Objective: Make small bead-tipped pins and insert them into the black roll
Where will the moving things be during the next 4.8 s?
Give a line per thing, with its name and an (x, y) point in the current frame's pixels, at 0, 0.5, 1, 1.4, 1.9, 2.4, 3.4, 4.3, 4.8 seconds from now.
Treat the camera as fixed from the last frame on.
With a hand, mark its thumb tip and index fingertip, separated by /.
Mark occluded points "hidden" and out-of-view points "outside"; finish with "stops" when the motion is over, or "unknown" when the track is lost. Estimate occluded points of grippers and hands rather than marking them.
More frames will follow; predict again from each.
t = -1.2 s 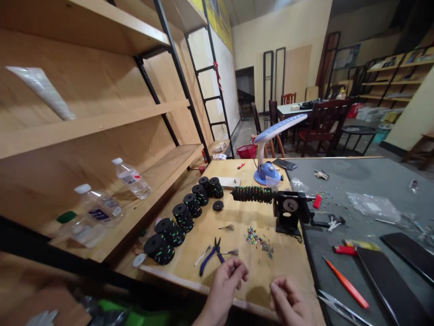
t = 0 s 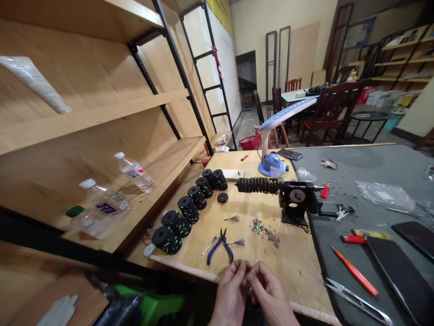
left hand: (246, 263)/(245, 267) (246, 263)/(245, 266) (246, 264)/(244, 267) (246, 264)/(245, 267) (246, 264)/(248, 269) (246, 265)/(249, 266) (209, 257)/(208, 271) unknown
right hand: (247, 270)/(249, 283) (248, 270)/(250, 283) (247, 271)/(250, 284) (248, 270)/(250, 283) (250, 264)/(250, 275) (249, 263)/(252, 274) (253, 243)/(246, 245) unknown

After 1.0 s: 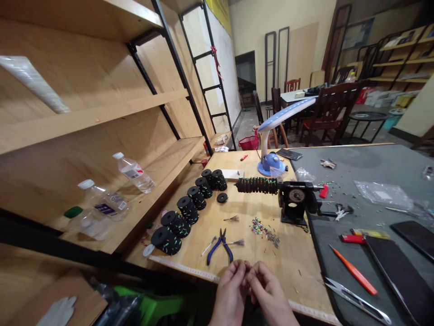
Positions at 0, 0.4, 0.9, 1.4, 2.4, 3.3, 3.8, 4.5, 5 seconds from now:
left hand: (246, 264)/(244, 267) (246, 264)/(244, 267) (246, 264)/(247, 269) (245, 265)/(248, 266) (209, 257)/(208, 271) unknown
right hand: (247, 271)/(249, 284) (248, 270)/(250, 283) (250, 264)/(250, 275) (249, 264)/(251, 274) (252, 243)/(246, 245) unknown

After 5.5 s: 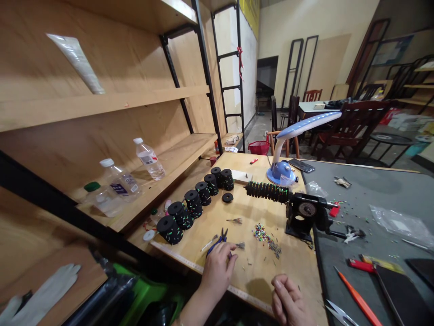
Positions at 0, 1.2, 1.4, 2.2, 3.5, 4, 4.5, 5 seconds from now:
bundle of thin pins with reddish beads: (237, 220) (238, 216) (236, 214) (247, 279) (246, 280) (243, 276) (243, 279) (246, 283)
left hand: (233, 254)/(237, 251) (229, 219)/(237, 219) (231, 217)/(235, 217) (254, 287)/(243, 292) (255, 286)/(251, 290) (251, 280)/(248, 285) (249, 283)/(248, 285) (249, 287)/(249, 292)
right hand: (277, 280)/(275, 286) (280, 278)/(278, 290) (280, 279)/(277, 290) (254, 280)/(254, 291) (257, 283)/(255, 295) (255, 286)/(253, 303) (253, 285)/(253, 303) (256, 281)/(255, 298)

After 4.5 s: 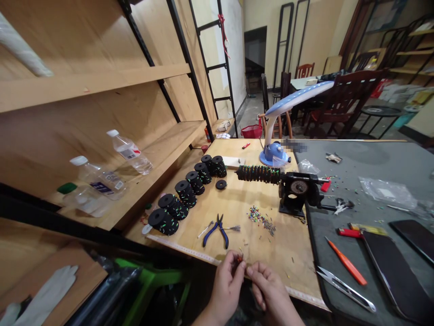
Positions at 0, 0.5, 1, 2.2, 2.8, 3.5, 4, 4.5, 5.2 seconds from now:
bundle of thin pins with reddish beads: (240, 258) (242, 262) (243, 262) (243, 261) (243, 262) (242, 261) (238, 264) (233, 262) (243, 246)
left hand: (245, 261)/(245, 263) (245, 265)/(246, 269) (248, 265)/(248, 269) (249, 263)/(247, 268) (256, 273)/(250, 269) (251, 266)/(249, 269) (246, 267)/(243, 272) (242, 262)/(240, 267) (236, 257)/(243, 243)
right hand: (249, 263)/(250, 278) (252, 259)/(251, 273) (255, 257)/(254, 267) (257, 255)/(256, 262) (258, 256)/(257, 264) (259, 257)/(257, 266) (256, 259)/(252, 268) (252, 267)/(254, 278) (272, 257)/(273, 264)

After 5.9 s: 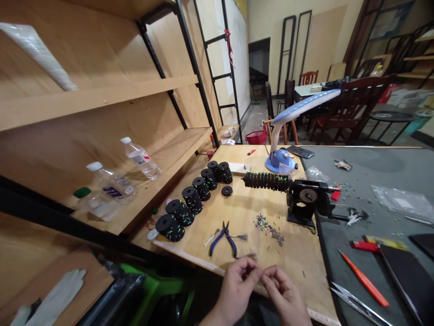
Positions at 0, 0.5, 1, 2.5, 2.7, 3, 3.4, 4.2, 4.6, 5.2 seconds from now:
bundle of thin pins with a pale stem: (213, 236) (211, 231) (210, 226) (265, 287) (274, 283) (288, 275) (282, 277) (266, 274) (266, 275) (266, 282)
left hand: (262, 268)/(261, 275) (225, 240)/(226, 234) (210, 231)/(213, 229) (270, 288)/(264, 295) (282, 289)/(273, 290) (299, 280)/(285, 281) (293, 282)/(285, 283) (277, 276)/(270, 282) (278, 276)/(269, 282) (275, 282)/(272, 286)
right hand: (263, 275)/(263, 283) (262, 273)/(264, 284) (270, 268)/(271, 279) (271, 283)/(270, 294) (282, 282)/(282, 292) (298, 277)/(296, 288) (291, 278)/(289, 287) (279, 282)/(282, 297) (279, 282)/(281, 298) (280, 279)/(277, 288)

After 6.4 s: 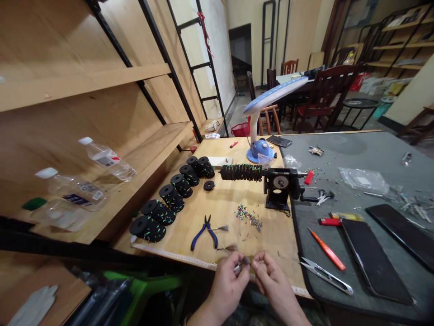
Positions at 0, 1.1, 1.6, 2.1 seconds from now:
bundle of thin pins with a pale stem: (243, 264) (191, 222) (185, 232) (185, 232)
left hand: (249, 265)/(249, 270) (196, 223)/(195, 225) (232, 254)/(234, 245) (240, 261)/(242, 272)
right hand: (255, 258)/(254, 267) (255, 258)/(257, 268) (253, 259)/(254, 270) (252, 266)/(249, 253)

